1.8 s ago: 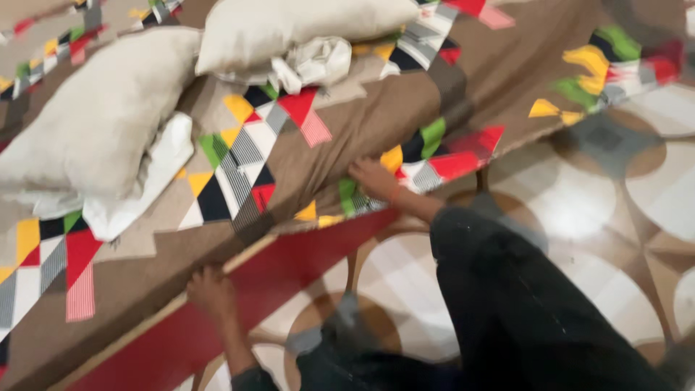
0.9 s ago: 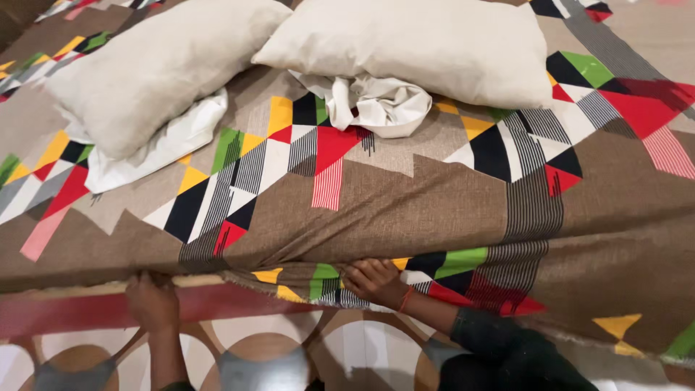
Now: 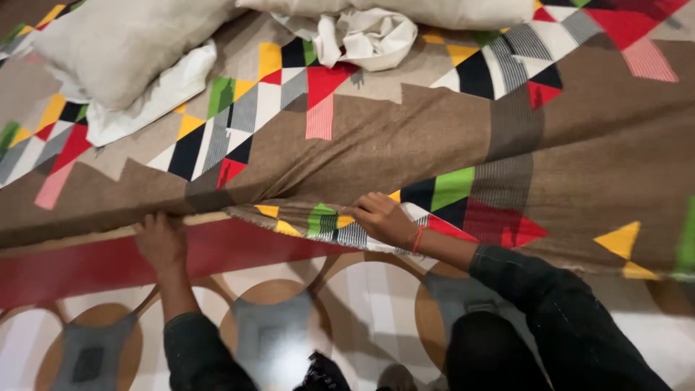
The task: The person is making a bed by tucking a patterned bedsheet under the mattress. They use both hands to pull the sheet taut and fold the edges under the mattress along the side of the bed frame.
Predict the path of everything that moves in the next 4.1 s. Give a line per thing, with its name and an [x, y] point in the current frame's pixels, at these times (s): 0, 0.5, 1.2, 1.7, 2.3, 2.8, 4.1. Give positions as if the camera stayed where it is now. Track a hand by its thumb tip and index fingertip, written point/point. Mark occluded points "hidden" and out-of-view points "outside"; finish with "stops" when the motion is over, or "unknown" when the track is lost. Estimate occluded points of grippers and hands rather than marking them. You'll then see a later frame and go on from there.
brown patterned bedsheet: [364, 130] [364, 134] [386, 137] [386, 140] [380, 135] stops
left hand: [177, 219]/[167, 216] [175, 224]/[164, 218] [340, 173]/[335, 159] [368, 179]/[362, 160] [366, 179]/[362, 158] [388, 197]/[391, 182] [387, 189]/[387, 182]
right hand: [356, 215]/[346, 210] [349, 215]/[352, 206] [372, 196]/[373, 189] [398, 192]/[394, 177] [409, 171]/[408, 156] [408, 171]/[408, 156] [403, 192]/[399, 181]

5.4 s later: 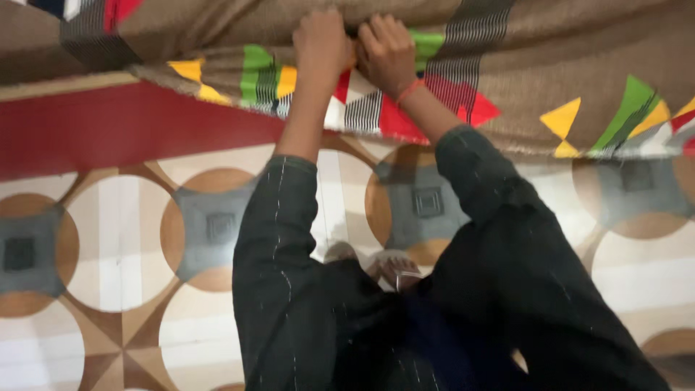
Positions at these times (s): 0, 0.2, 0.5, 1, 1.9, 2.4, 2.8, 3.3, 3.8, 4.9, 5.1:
brown patterned bedsheet: [434, 49] [435, 64] [442, 61] outside outside outside outside outside outside outside outside
right hand: [361, 46]/[368, 42] [362, 44]/[362, 35] [358, 46]/[360, 35] [363, 48]/[363, 44] [360, 55]/[359, 46] [348, 62]/[351, 52] [357, 59]/[358, 46] [356, 61]/[359, 41] [355, 54]/[352, 42] [345, 59]/[341, 46] [347, 58]/[341, 47]

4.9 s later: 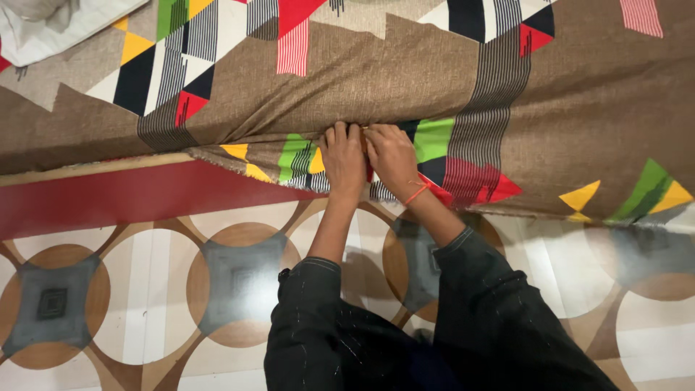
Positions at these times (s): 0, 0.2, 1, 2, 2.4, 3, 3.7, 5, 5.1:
left hand: [361, 138]/[357, 131] [351, 144]/[351, 133] [360, 147]/[359, 132] [361, 137]/[357, 129] [364, 142]/[359, 128] [346, 147]/[347, 132] [342, 145]/[340, 134] [321, 150]/[322, 140] [321, 150]/[322, 140]
right hand: [369, 141]/[366, 131] [371, 140]/[366, 131] [374, 143]/[368, 130] [376, 147]/[368, 131] [375, 145]/[369, 127] [373, 140]/[367, 123] [365, 145]/[358, 130] [359, 148]/[348, 131] [357, 148]/[347, 132]

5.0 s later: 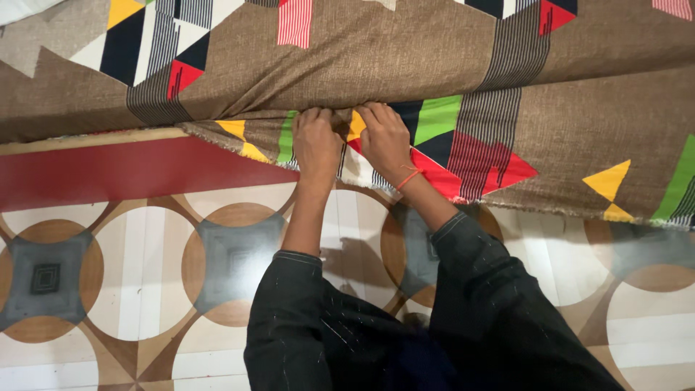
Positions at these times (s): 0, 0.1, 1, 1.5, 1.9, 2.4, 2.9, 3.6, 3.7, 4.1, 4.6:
left hand: [328, 129]/[330, 118] [328, 129]/[329, 119] [316, 134]/[318, 113] [304, 129]/[306, 113] [308, 131]/[305, 115] [302, 131]/[303, 115] [287, 136]/[286, 115] [293, 133]/[289, 112] [290, 134]/[287, 113] [294, 138]/[295, 120] [298, 133]/[296, 116]
right hand: [368, 128]/[358, 110] [367, 128]/[357, 110] [349, 126]/[341, 110] [347, 131]/[341, 111] [340, 126]/[339, 115] [335, 134]/[324, 113] [333, 137]/[323, 111] [324, 135]/[313, 111] stops

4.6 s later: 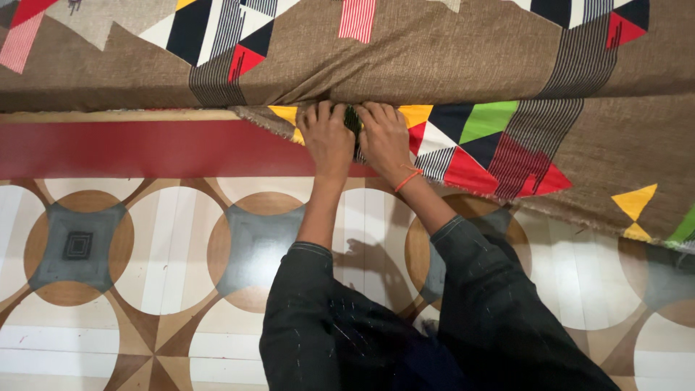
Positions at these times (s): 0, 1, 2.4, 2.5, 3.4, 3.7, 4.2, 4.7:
brown patterned bedsheet: [410, 70] [411, 67] [411, 66] [411, 66] [402, 61] [404, 62] [395, 63] [401, 64]
left hand: [341, 124]/[342, 107] [316, 119]/[319, 107] [272, 124]/[271, 110] [276, 122]/[274, 111] [257, 117]/[257, 104] [240, 125]/[240, 113] [250, 122]/[243, 106] [259, 115]/[250, 101]
right hand: [365, 128]/[358, 106] [371, 131]/[359, 107] [369, 128]/[359, 106] [370, 128]/[359, 107] [309, 128]/[306, 113] [307, 121]/[307, 113] [304, 132]/[299, 108] [290, 131]/[277, 112]

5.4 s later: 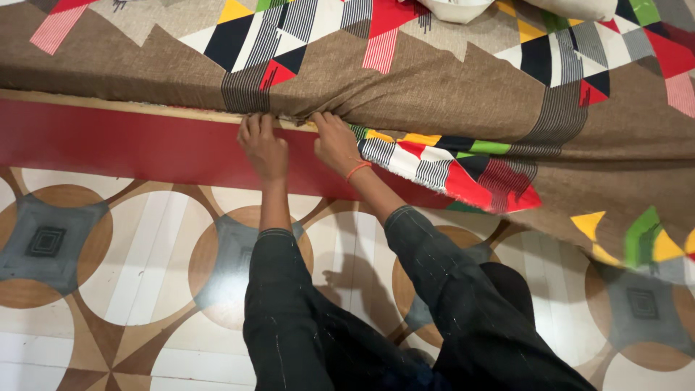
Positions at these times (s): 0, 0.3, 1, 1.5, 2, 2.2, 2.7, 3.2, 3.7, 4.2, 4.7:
left hand: [270, 139]/[269, 119] [272, 134]/[268, 117] [283, 135]/[287, 119] [298, 129]/[296, 118] [300, 141]/[294, 117] [289, 135]/[291, 115] [302, 130]/[304, 117] [291, 130]/[295, 117] [268, 132]/[266, 112] [272, 133]/[267, 112] [282, 127]/[288, 116]

